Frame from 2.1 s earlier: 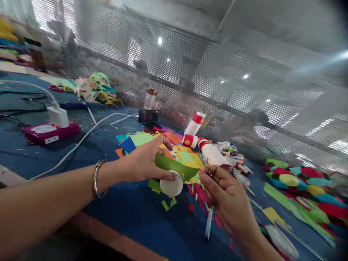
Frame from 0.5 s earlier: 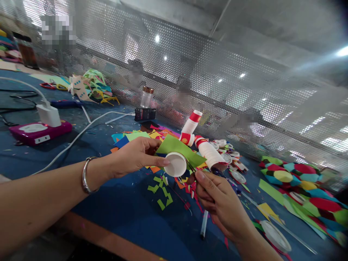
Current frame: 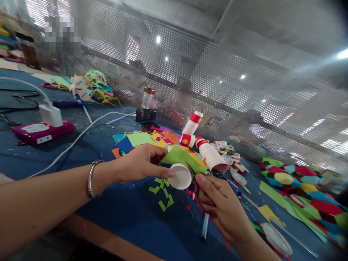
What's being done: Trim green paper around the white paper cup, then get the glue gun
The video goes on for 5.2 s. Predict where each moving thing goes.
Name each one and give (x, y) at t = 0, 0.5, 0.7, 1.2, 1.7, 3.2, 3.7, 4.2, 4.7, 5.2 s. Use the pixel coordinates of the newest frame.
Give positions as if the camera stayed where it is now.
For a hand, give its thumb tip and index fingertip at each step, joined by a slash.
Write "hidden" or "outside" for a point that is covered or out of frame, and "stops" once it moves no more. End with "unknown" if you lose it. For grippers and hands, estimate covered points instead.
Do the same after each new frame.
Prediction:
white paper cup base: (180, 176) (179, 177) (177, 175) (175, 175) (174, 177) (175, 171) (174, 171) (173, 174) stops
green paper sheet: (184, 159) (183, 158) (183, 156) (182, 157) (181, 158) (185, 161) (186, 164) stops
left hand: (179, 177)/(175, 169) (179, 174)/(161, 166) (177, 171)/(171, 158) (176, 170)/(172, 149) (177, 171)/(175, 147) (172, 174)/(171, 144) (171, 173)/(171, 143) (171, 176)/(172, 145) (171, 175)/(170, 147) (170, 176)/(169, 148)
right hand: (197, 174)/(204, 194) (196, 174)/(205, 196) (195, 174)/(195, 195) (195, 175)/(194, 194) (193, 176)/(193, 196) (196, 174)/(194, 193) (194, 176)/(195, 195) (193, 177)/(193, 196) stops

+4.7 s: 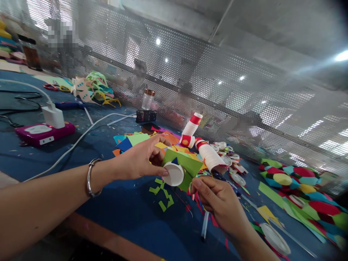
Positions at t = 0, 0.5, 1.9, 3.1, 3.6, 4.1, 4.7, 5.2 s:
left hand: (172, 176)/(170, 148) (170, 176)/(170, 149) (170, 169)/(176, 141) (169, 169)/(168, 151) (170, 172)/(170, 154) (168, 174)/(172, 156) (171, 178)/(167, 167) (172, 178)/(169, 171)
right hand: (193, 178)/(192, 197) (192, 178)/(192, 197) (194, 177)/(192, 195) (193, 178)/(192, 196) (190, 181)/(198, 201) (189, 182)/(194, 200) (193, 179)/(192, 196) (194, 180)/(193, 197)

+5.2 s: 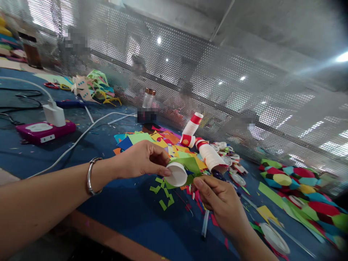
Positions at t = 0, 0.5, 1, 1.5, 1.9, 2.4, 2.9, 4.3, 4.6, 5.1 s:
white paper cup base: (176, 174) (175, 175) (173, 174) (174, 172) (174, 171) (174, 173) (174, 174) (172, 177) (172, 178) (168, 170)
green paper sheet: (189, 167) (190, 169) (188, 172) (188, 175) (188, 176) (183, 185) (182, 187) (178, 192) (177, 194) (180, 188)
left hand: (173, 177)/(170, 170) (173, 176)/(171, 171) (173, 171)/(174, 168) (173, 174)/(167, 167) (173, 171)/(173, 165) (173, 173)/(175, 167) (173, 173)/(175, 168) (174, 174)/(176, 168) (174, 174)/(177, 169) (175, 169)/(171, 162)
right hand: (195, 179)/(194, 196) (194, 179)/(196, 197) (194, 179)/(196, 198) (195, 178)/(197, 196) (195, 177)/(196, 195) (194, 178)/(201, 197) (194, 178)/(201, 198) (191, 180)/(201, 200) (191, 181)/(196, 199) (194, 175)/(191, 188)

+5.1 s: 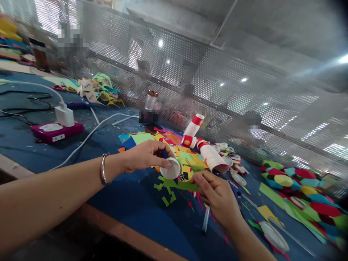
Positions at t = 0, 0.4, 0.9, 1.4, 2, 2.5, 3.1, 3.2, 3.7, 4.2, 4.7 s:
white paper cup base: (171, 168) (167, 174) (173, 164) (180, 163) (170, 160) (151, 191) (151, 191) (151, 191) (151, 191) (151, 191) (157, 187)
green paper sheet: (182, 185) (185, 183) (181, 179) (182, 178) (192, 169) (198, 172) (200, 175) (198, 175) (195, 173) stops
small metal snips: (191, 169) (193, 164) (193, 164) (194, 168) (211, 162) (212, 162) (216, 159) (219, 158) (214, 164) (204, 188) (212, 179)
left hand: (177, 166)/(173, 160) (173, 172)/(172, 155) (177, 163)/(170, 147) (177, 168)/(171, 154) (168, 162)/(168, 152) (137, 175)/(155, 178) (188, 183)/(193, 178) (188, 182)/(191, 178) (159, 150)/(157, 151) (136, 210)/(164, 183) (163, 193)/(163, 164)
right hand: (195, 173)/(193, 185) (195, 170)/(195, 181) (188, 171)/(188, 175) (188, 174)/(188, 178) (204, 165)/(203, 169) (206, 164)/(203, 163) (213, 163)/(208, 162) (216, 161)/(211, 162) (209, 166)/(207, 166) (204, 194)/(206, 195) (209, 182)/(211, 184)

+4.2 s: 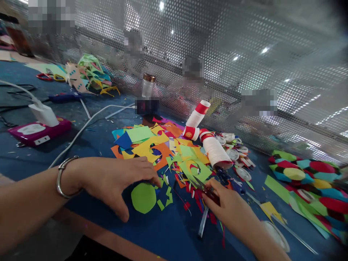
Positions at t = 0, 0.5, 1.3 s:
white paper cup base: (144, 197) (150, 194) (144, 188)
small metal snips: (203, 188) (213, 180) (223, 200)
left hand: (126, 221)/(158, 189) (155, 203)/(158, 166) (153, 175)/(154, 149)
right hand: (203, 194)/(206, 195) (209, 185)/(212, 185) (221, 202)/(225, 205)

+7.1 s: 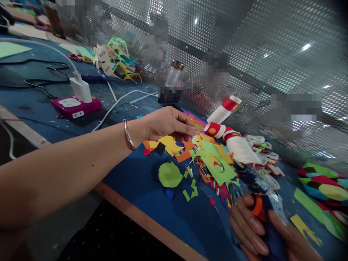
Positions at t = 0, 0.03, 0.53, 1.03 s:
blue glue gun: (264, 207) (265, 205) (265, 202) (240, 184)
right hand: (269, 210)/(252, 206) (269, 210)/(252, 206) (263, 210)/(256, 214) (223, 194)/(225, 208)

